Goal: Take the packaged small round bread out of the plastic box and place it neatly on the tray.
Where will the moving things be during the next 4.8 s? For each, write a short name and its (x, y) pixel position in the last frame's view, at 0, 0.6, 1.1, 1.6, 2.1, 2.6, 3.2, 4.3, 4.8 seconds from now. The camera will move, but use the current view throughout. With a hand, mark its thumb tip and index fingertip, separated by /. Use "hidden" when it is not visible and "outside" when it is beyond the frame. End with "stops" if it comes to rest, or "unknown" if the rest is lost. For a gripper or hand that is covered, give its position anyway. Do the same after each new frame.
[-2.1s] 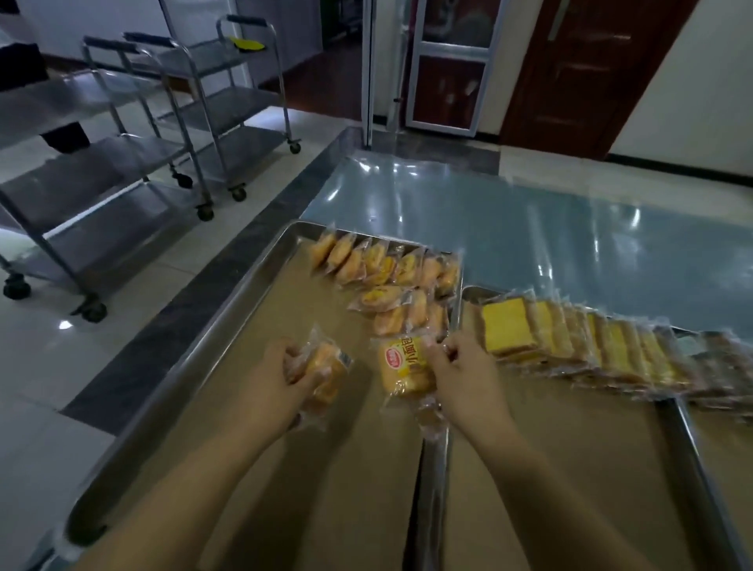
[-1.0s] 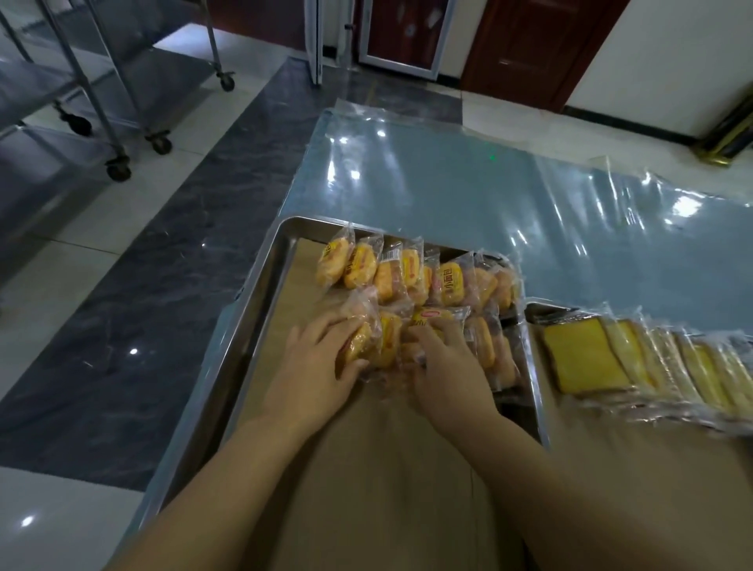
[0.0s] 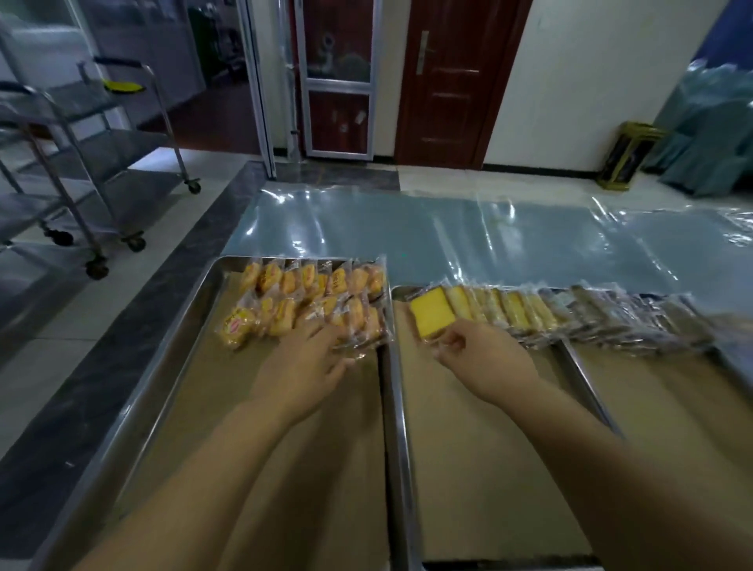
packaged small round bread: hidden hidden hidden (727, 324) (727, 324) (727, 324) (727, 324) hidden outside
left hand: (353, 354)/(350, 328) outside/(735, 425) outside outside outside outside outside outside/(752, 316) outside
right hand: (432, 349)/(443, 346) outside outside outside outside outside outside outside outside

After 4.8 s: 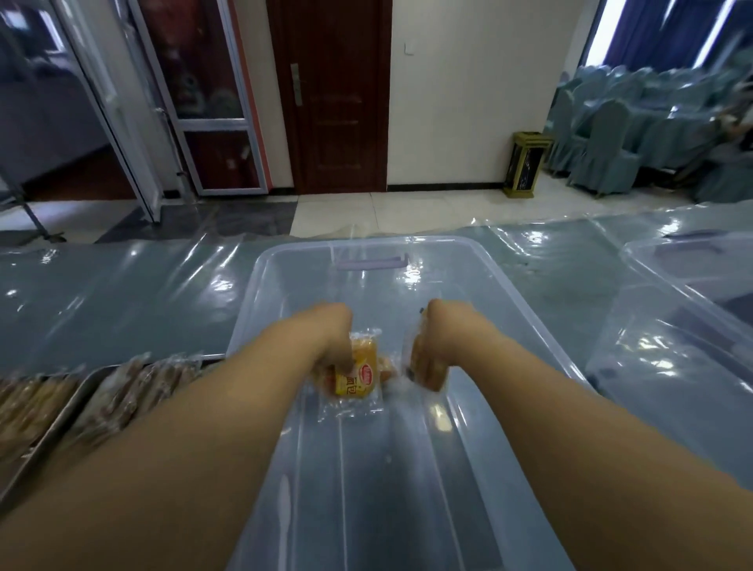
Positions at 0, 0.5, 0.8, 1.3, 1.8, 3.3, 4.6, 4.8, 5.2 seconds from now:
packaged small round bread: (355, 370) (116, 299) outside outside outside outside outside stops
packaged small round bread: (326, 377) (77, 278) outside outside outside outside outside stops
packaged small round bread: (427, 367) (305, 303) outside outside outside outside outside stops
packaged small round bread: (393, 326) (336, 224) outside outside outside outside outside outside hidden
left hand: (350, 372)/(341, 342) (141, 321)/(40, 273) outside outside outside outside outside outside outside
right hand: (425, 353)/(430, 330) (307, 275)/(327, 240) outside outside outside outside outside outside outside

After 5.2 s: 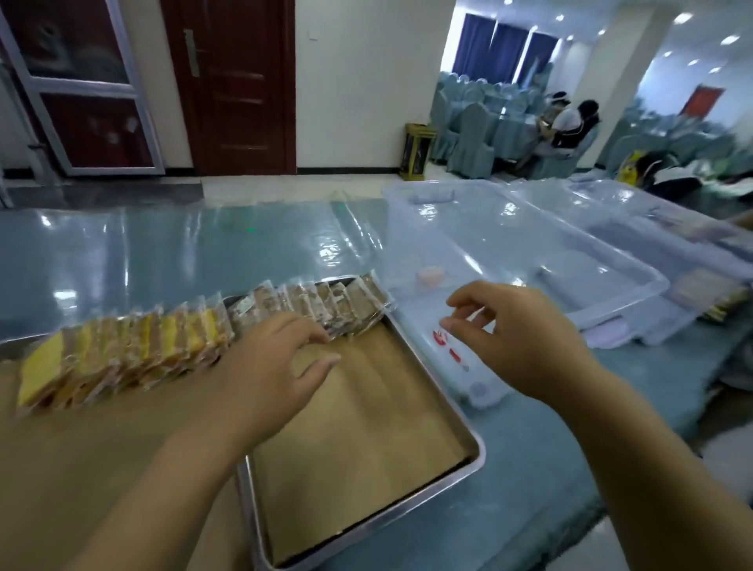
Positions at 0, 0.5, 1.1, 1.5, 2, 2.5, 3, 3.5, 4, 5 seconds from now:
packaged small round bread: (431, 278) (431, 278) (423, 281) (434, 284) (475, 189) (287, 415) (97, 445) outside outside outside
left hand: (336, 357)/(329, 344) (439, 253)/(433, 248) (447, 223)/(435, 225) (453, 217)/(440, 222) (419, 258)/(411, 261) (262, 453)/(239, 374) (25, 454)/(45, 453) outside outside outside
right hand: (441, 321)/(445, 309) (503, 232)/(503, 228) (441, 279)/(430, 261) (442, 278)/(442, 277) (486, 192)/(478, 178) (291, 429)/(268, 412) (121, 435)/(117, 411) (4, 464)/(31, 447) outside outside

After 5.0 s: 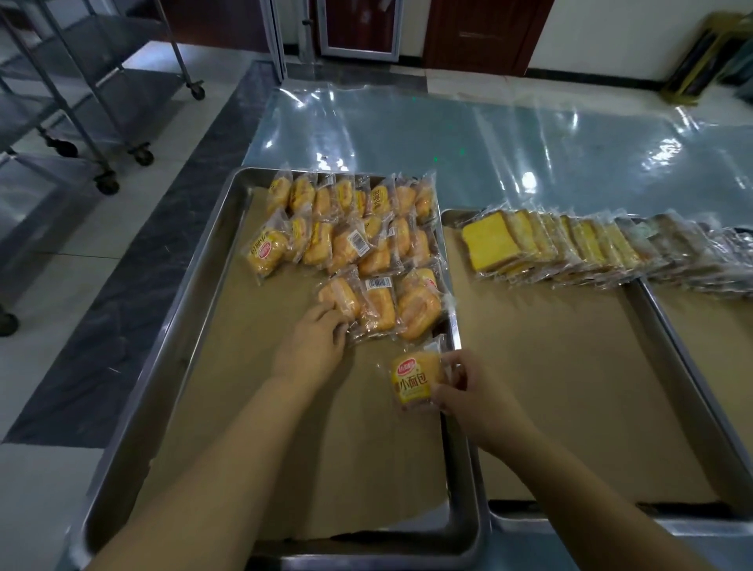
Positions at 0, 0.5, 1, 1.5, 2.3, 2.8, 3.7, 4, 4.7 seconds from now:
packaged small round bread: (378, 306) (378, 306) (378, 306) (378, 306) (378, 306) (378, 306) (372, 306) (323, 304) (285, 353)
packaged small round bread: (341, 298) (318, 341) (312, 368) (361, 424) (358, 436) (314, 479) stops
packaged small round bread: (418, 312) (418, 312) (418, 312) (418, 312) (418, 312) (418, 312) (415, 313) (408, 313) (357, 344)
packaged small round bread: (418, 378) (394, 465) (406, 486) stops
left hand: (344, 324)/(344, 314) (312, 383)/(313, 353) (283, 384)/(290, 364) (317, 438)/(317, 431) (346, 459)/(331, 429) (306, 472)/(309, 459) (365, 323)/(369, 300) (295, 294)/(303, 297) (280, 368)/(289, 350)
right hand: (430, 390)/(432, 369) (402, 466)/(425, 435) (401, 479)/(397, 428) (401, 429)/(414, 417) (391, 422)/(404, 420) (384, 420)/(400, 428) (426, 315)/(447, 300) (423, 319)/(444, 300) (356, 392)/(348, 369)

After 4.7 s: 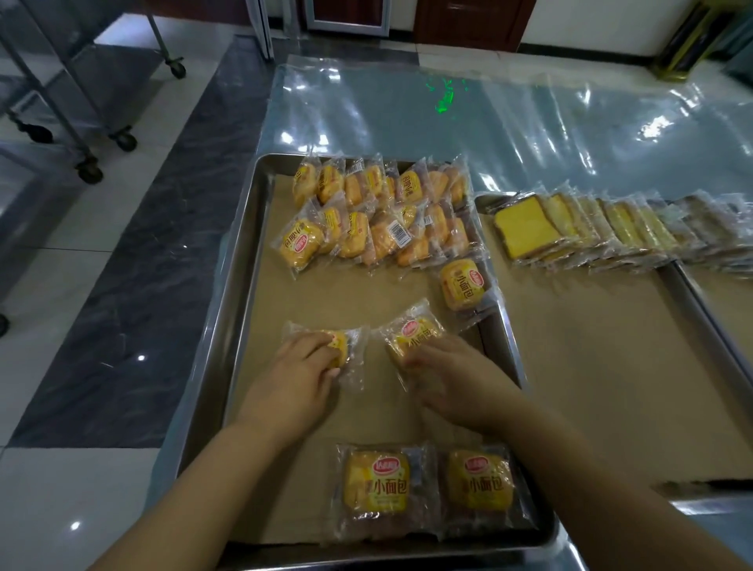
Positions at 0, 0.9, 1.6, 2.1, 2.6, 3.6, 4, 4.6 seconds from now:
packaged small round bread: (301, 241) (301, 241) (301, 241) (304, 240) (293, 281) (293, 370) (292, 402) (284, 408)
packaged small round bread: (331, 350) (298, 478) (281, 485) stops
packaged small round bread: (413, 339) (449, 405) (457, 409) stops
packaged small round bread: (462, 284) (462, 284) (463, 282) (417, 300) (387, 319) (355, 377) (360, 406) (369, 413)
left hand: (336, 367)/(341, 348) (305, 511)/(306, 487) (347, 331)/(347, 317) (313, 262)/(293, 224) (319, 290)/(283, 281) (300, 374)/(281, 343) (305, 409)/(289, 366) (330, 242)/(320, 229)
right hand: (416, 388)/(405, 365) (440, 405)/(435, 381) (466, 298)/(495, 273) (435, 301)/(436, 304) (398, 299)/(387, 278) (351, 381)/(350, 339) (350, 409)/(356, 368) (367, 243)/(381, 236)

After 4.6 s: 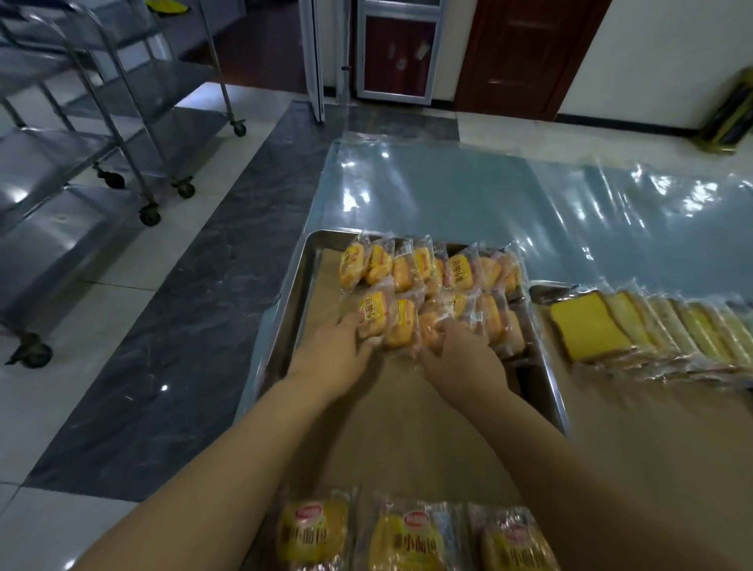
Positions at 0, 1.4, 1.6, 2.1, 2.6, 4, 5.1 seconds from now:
packaged small round bread: (372, 313) (343, 399) (341, 420) (338, 449) stops
packaged small round bread: (401, 323) (401, 425) (410, 436) (412, 447) (419, 448) (421, 449) (411, 450)
packaged small round bread: (434, 321) (434, 321) (434, 321) (434, 321) (424, 338) (486, 436) (484, 440)
left hand: (378, 336)/(367, 318) (353, 415)/(348, 381) (361, 434)/(345, 398) (357, 453)/(349, 405) (381, 380)/(374, 353) (429, 451)/(437, 419) (424, 473)/(416, 422)
right hand: (417, 342)/(432, 332) (398, 455)/(388, 416) (402, 454)/(413, 411) (403, 437)/(433, 407) (448, 329)/(458, 333) (478, 453)/(478, 410) (468, 463)/(465, 411)

